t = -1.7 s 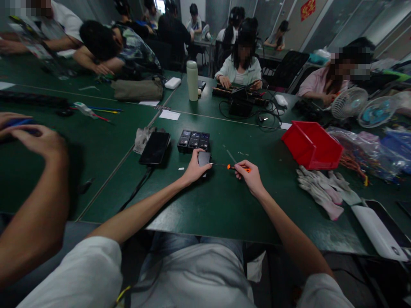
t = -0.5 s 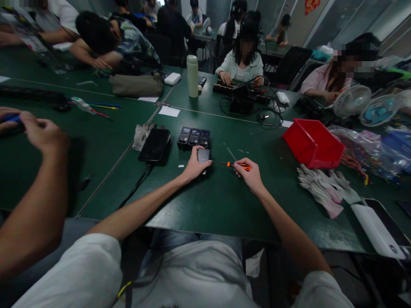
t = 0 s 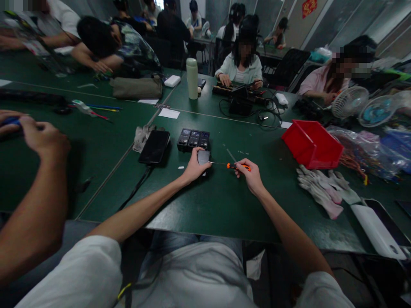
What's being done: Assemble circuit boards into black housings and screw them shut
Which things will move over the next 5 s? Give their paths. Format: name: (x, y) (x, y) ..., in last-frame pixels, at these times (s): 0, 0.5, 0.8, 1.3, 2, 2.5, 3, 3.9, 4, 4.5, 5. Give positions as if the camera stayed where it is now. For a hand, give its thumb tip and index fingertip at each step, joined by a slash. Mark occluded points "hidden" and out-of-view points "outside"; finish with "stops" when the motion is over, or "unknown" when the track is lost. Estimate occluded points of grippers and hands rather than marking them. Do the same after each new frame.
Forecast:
right hand: (237, 165)/(236, 166) (237, 164)/(237, 168) (236, 165)/(236, 166) (236, 166)/(235, 166) (236, 165)/(235, 167) (235, 166)/(235, 168) (235, 166)/(234, 168) (230, 172)/(231, 171) stops

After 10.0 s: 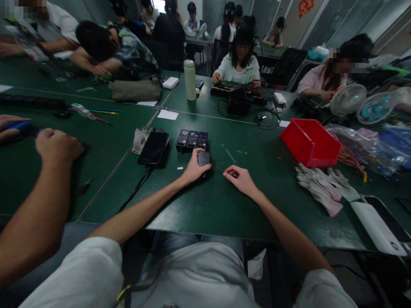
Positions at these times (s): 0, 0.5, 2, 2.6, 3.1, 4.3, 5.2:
right hand: (224, 174)/(224, 174) (225, 175)/(225, 174) (225, 174)/(225, 174) (225, 174)/(225, 174) (225, 174)/(225, 174) (226, 173)/(226, 172) (234, 164)/(234, 165)

